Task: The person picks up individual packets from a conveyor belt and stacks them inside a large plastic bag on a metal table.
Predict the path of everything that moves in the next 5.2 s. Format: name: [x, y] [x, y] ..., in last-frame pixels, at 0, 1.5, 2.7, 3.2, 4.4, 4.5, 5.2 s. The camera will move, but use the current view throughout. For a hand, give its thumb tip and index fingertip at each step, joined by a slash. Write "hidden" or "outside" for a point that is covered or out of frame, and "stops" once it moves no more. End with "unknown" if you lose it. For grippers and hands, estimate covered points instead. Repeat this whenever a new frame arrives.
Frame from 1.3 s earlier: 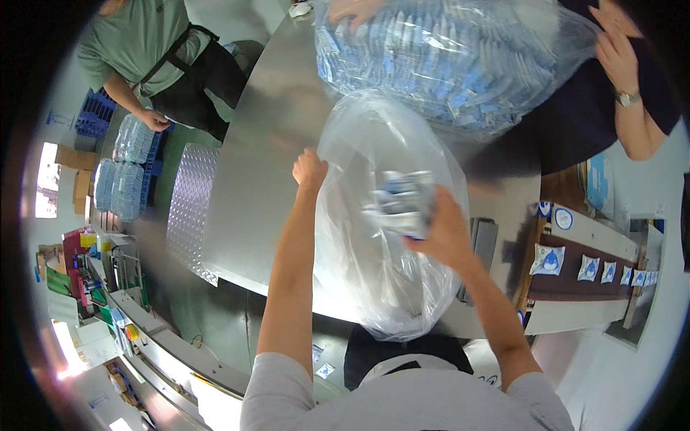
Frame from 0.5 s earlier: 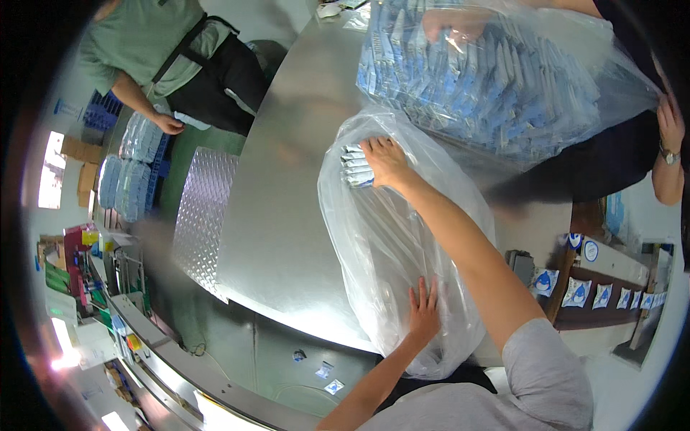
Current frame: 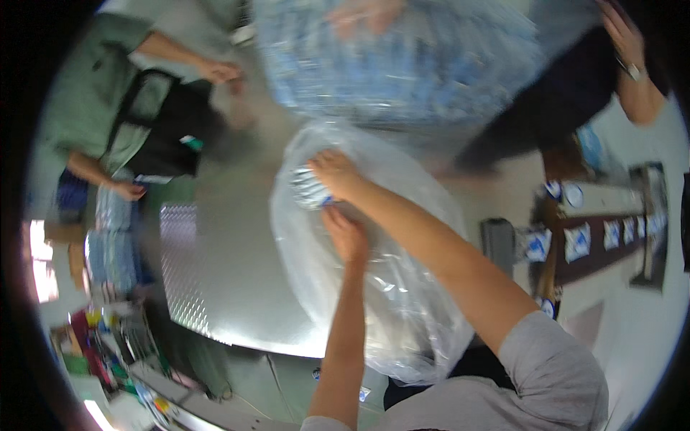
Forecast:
stack of blue-and-white packets: [315, 185] [325, 159] stops
stack of blue-and-white packets: hidden [574, 254] [358, 240] [332, 194] [317, 202] stops
stack of blue-and-white packets: hidden hidden hidden hidden [571, 238] [538, 243] [511, 236]
left hand: [358, 212]/[338, 198] [332, 200]/[307, 190] [354, 206]/[334, 190] [359, 234]/[352, 224] [339, 231]/[314, 220] stops
right hand: [332, 178]/[317, 157] [578, 260]/[576, 238] [387, 277]/[374, 212] [325, 192]/[315, 174] [578, 245]/[577, 227] [556, 248]/[552, 229] [530, 254]/[526, 212]

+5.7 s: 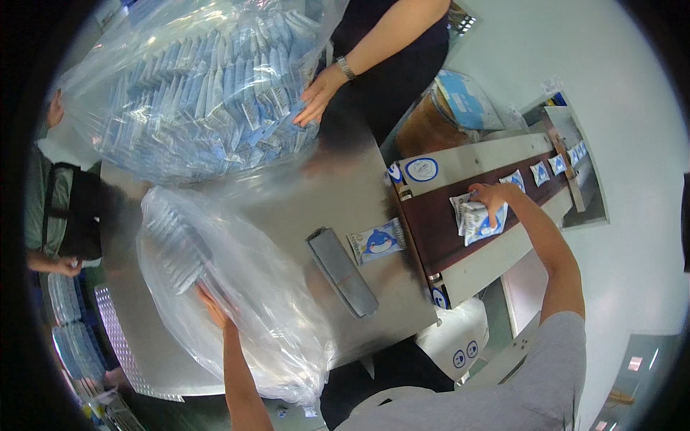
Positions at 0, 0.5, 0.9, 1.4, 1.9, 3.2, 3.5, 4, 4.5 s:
stack of blue-and-white packets: [480, 218] [464, 230] [274, 276] [288, 269] [308, 253] [304, 230] stops
stack of blue-and-white packets: hidden hidden hidden hidden hidden [493, 201] [441, 235] [469, 248] [306, 272]
left hand: [210, 281]/[194, 278] [275, 268]/[253, 253] [307, 261]/[295, 254] [329, 294]/[322, 285] [333, 303]/[329, 291] [301, 274]/[286, 269] [301, 273]/[288, 269] [318, 276]/[303, 262] [351, 304]/[342, 287]
right hand: [500, 228]/[474, 198] [482, 255]/[449, 217] [298, 279]/[270, 261] [306, 270]/[287, 258] [317, 269]/[306, 249] [503, 204]/[493, 193] [459, 232]/[434, 208] [488, 269]/[467, 229] [332, 283]/[307, 250]

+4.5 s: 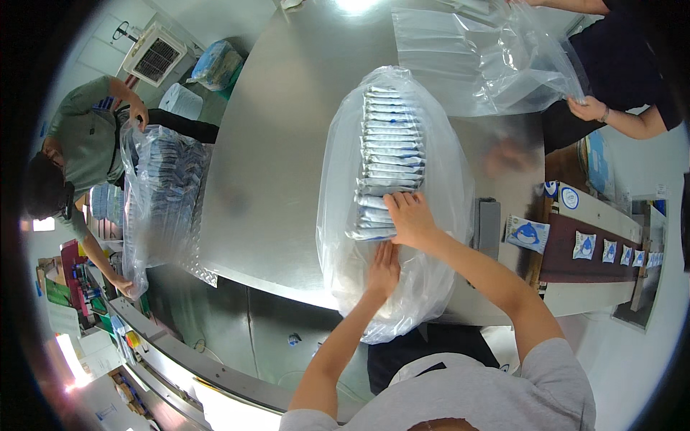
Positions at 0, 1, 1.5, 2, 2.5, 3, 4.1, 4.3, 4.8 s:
large clear plastic bag: [395, 205] [395, 205] [395, 205] [395, 205] [395, 205] [395, 205] [386, 203] [390, 204] [359, 197]
stack of blue-and-white packets: [376, 217] [390, 215] stops
stack of blue-and-white packets: hidden hidden [614, 246] [588, 250] [516, 243] [495, 255] [393, 252] stops
left hand: [399, 265]/[400, 246] [380, 240]/[375, 233] [367, 236]/[360, 230] [356, 240]/[348, 230] [369, 245]/[366, 234] [388, 251]/[382, 232] [380, 276]/[382, 261] [376, 271]/[379, 255] [362, 271]/[362, 258]
right hand: [394, 237]/[387, 198] [404, 249]/[412, 223] [566, 260]/[565, 250] [585, 253]/[587, 237] [516, 259]/[512, 219] [499, 289]/[502, 237] [420, 281]/[417, 256] [453, 295]/[458, 280] [522, 270]/[521, 267]

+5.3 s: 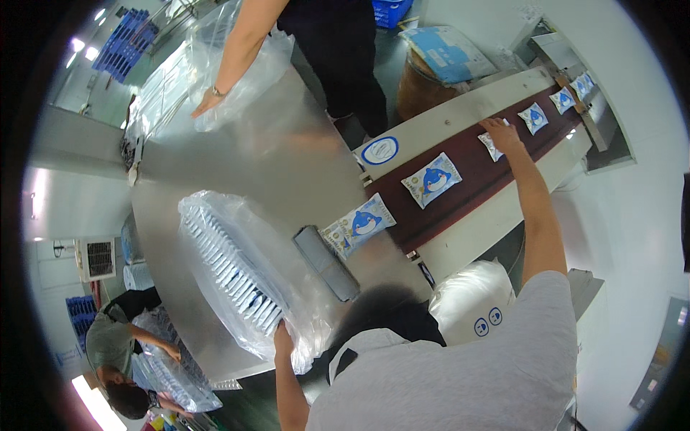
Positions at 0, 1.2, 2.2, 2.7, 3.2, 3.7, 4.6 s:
large clear plastic bag: [254, 278] [263, 270] [270, 273] [265, 276] stops
stack of blue-and-white packets: [495, 142] [362, 277] [278, 332] [281, 339] stops
left hand: [288, 325]/[287, 314] [302, 320]/[293, 308] [338, 343]/[337, 328] [315, 333]/[312, 325] [300, 320]/[295, 314] [306, 317]/[300, 304] [375, 241]/[376, 239]
right hand: [497, 137]/[488, 125] [399, 273]/[378, 249] [312, 317]/[284, 310] [336, 303]/[322, 293] [323, 299]/[318, 291] [370, 267]/[359, 261] [381, 234]/[366, 217]

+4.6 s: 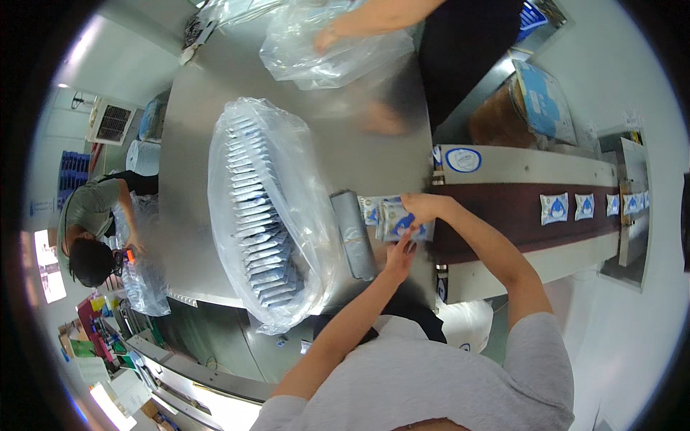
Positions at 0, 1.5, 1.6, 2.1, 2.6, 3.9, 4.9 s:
large clear plastic bag: [274, 213] [273, 220] [274, 219] [271, 223] [263, 229] [268, 222] [268, 222]
stack of blue-and-white packets: [403, 221] [276, 259] [287, 259] [313, 281] [303, 283] [294, 296] [294, 296]
stack of blue-and-white packets: hidden hidden hidden hidden hidden [397, 222] [306, 245]
left hand: [404, 233]/[403, 231] [337, 306]/[329, 296] [335, 305]/[330, 299] [332, 311]/[333, 308] [314, 310]/[313, 304] [309, 272]/[308, 263] [327, 286]/[317, 267]
right hand: [414, 230]/[406, 207] [294, 270]/[291, 244] [311, 271]/[302, 242] [339, 280]/[309, 261] [317, 302]/[294, 272] [402, 235]/[391, 197] [326, 251]/[304, 227]

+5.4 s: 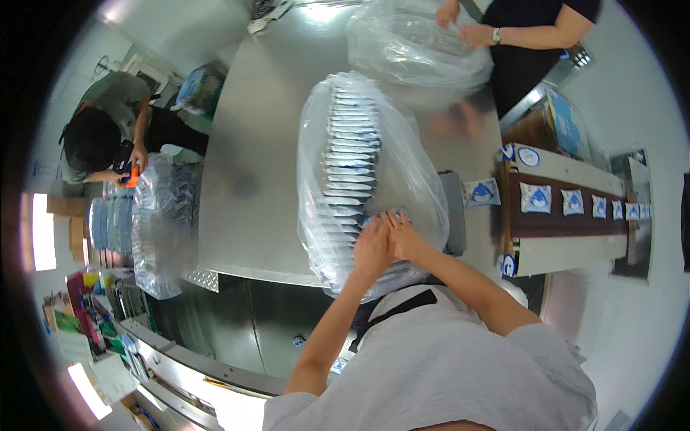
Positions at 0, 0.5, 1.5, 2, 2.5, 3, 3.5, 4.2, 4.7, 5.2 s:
large clear plastic bag: [369, 185] [369, 185] [369, 185] [369, 185] [369, 185] [373, 193] [373, 193] [386, 182] stops
stack of blue-and-white packets: hidden hidden [566, 208] [471, 205] [448, 183] [381, 194] [385, 196] [395, 191] stops
stack of blue-and-white packets: hidden hidden hidden hidden hidden hidden hidden [581, 202] [549, 201] [475, 202]
left hand: [390, 241]/[387, 232] [386, 213]/[378, 212] [476, 235]/[477, 228] [482, 210]/[478, 207] [421, 235]/[415, 215] [312, 231]/[326, 223] [322, 230]/[343, 228] [397, 207]/[392, 190] [467, 256]/[467, 251] [463, 205]/[466, 206]
right hand: [382, 250]/[377, 220] [439, 246]/[443, 243] [567, 207]/[567, 196] [476, 209]/[470, 189] [464, 203]/[443, 176] [386, 212]/[380, 176] [380, 215]/[382, 176] [465, 257]/[466, 255] [552, 204]/[550, 188] [474, 208]/[468, 186]

